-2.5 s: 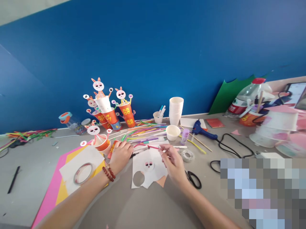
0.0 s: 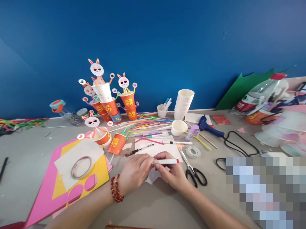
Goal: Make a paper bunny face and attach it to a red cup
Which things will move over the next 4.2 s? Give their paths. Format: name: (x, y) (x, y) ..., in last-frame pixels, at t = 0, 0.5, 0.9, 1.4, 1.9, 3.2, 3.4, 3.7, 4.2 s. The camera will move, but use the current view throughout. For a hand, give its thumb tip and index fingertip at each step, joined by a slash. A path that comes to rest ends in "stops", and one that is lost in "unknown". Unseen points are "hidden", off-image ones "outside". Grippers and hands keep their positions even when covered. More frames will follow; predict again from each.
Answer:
white marker with red end: (165, 162) (169, 180) (223, 156) (166, 158) stops
left hand: (150, 163)/(153, 161) (156, 187)/(152, 190) (144, 183)/(135, 196) (149, 174)/(153, 167) (149, 177)/(152, 167) stops
right hand: (156, 163)/(154, 159) (156, 180)/(157, 187) (203, 153)/(200, 159) (159, 159)/(159, 160) (158, 161)/(158, 164) stops

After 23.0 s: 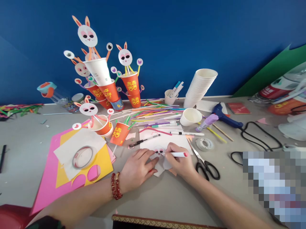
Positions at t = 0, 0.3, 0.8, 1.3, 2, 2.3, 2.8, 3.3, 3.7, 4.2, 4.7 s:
white marker with red end: (176, 154) (178, 154) (180, 154) (171, 154) (173, 155) (171, 155) (171, 155) (171, 155) (175, 154) (179, 150) (196, 160)
left hand: (157, 170)/(159, 159) (156, 170)/(159, 159) (157, 170)/(160, 159) (156, 170)/(160, 159) (157, 170)/(160, 159) (156, 170)/(159, 159) (157, 170)/(159, 159) (156, 170)/(159, 159) (157, 170)/(160, 159) (156, 169)/(161, 159) (154, 163)/(153, 165)
right hand: (168, 153)/(170, 158) (169, 153)/(171, 158) (171, 152)/(171, 157) (164, 155)/(164, 157) (165, 155)/(165, 157) (164, 155)/(165, 158) (164, 155)/(164, 158) (165, 155)/(165, 158) (166, 153)/(167, 157) (170, 146)/(170, 150) (182, 154)/(180, 150)

